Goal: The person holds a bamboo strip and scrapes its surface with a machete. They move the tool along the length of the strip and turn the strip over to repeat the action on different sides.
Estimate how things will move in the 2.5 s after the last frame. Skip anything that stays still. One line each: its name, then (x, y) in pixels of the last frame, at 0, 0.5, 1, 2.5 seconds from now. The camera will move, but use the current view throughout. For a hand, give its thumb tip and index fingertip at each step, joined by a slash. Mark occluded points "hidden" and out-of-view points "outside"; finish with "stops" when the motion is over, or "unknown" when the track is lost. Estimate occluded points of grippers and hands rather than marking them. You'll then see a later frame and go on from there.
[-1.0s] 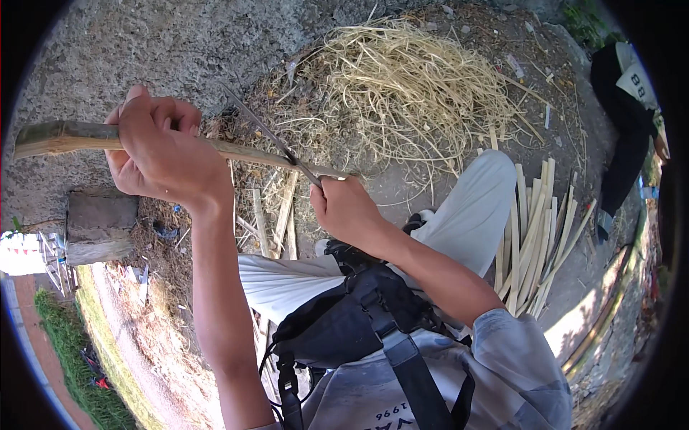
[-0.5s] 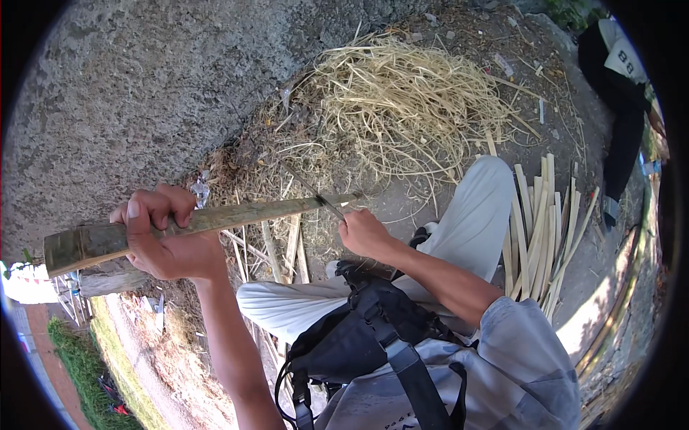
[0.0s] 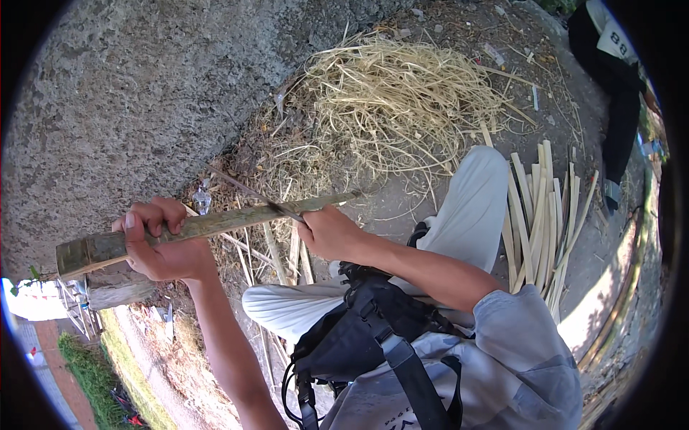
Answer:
dark steel machete: (267, 202) (298, 200) (257, 212) (322, 204)
left hand: (127, 213)/(143, 231) (131, 211)/(151, 226) (121, 218)/(142, 234) (105, 208)/(127, 225)
right hand: (301, 224)/(315, 229) (327, 218)/(332, 219) (297, 232)/(305, 235) (339, 228)/(349, 228)

